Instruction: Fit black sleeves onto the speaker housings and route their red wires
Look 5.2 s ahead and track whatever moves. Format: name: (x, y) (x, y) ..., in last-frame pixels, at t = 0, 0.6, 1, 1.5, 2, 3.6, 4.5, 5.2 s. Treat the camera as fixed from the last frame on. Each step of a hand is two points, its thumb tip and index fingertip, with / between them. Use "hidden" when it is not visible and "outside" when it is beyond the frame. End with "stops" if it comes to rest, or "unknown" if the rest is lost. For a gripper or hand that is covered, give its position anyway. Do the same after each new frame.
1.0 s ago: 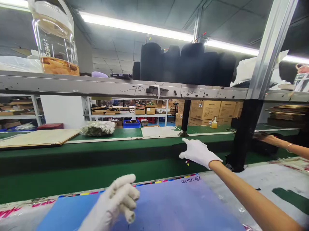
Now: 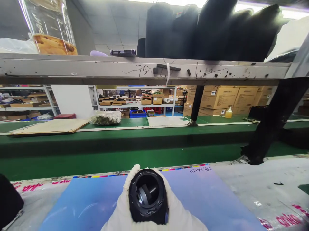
left hand: (139, 164)/(146, 172) (154, 210)/(136, 163) (151, 209)/(145, 168) (141, 189)/(141, 166) (142, 188)/(142, 166) (130, 173)/(131, 161) (141, 208)/(139, 185) (120, 197)/(124, 201)
right hand: (161, 174)/(142, 172) outside/(156, 161) outside/(142, 173) (163, 180)/(149, 169) (156, 202)/(151, 166) (163, 180)/(164, 158) (167, 212)/(164, 193) (166, 202)/(168, 202)

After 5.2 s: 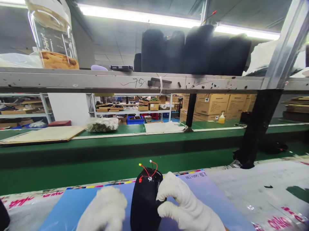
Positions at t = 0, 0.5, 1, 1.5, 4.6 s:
black-sleeved speaker housing with red wires: (146, 200) (145, 199) (142, 201) (143, 206) (134, 205)
left hand: (116, 204)/(119, 208) (144, 212)/(144, 198) (141, 210)/(135, 181) (143, 214)/(143, 192) (129, 224)/(114, 227)
right hand: (160, 206)/(162, 206) (155, 213)/(152, 178) (154, 210)/(147, 204) (167, 174)/(163, 173) (148, 228)/(138, 227)

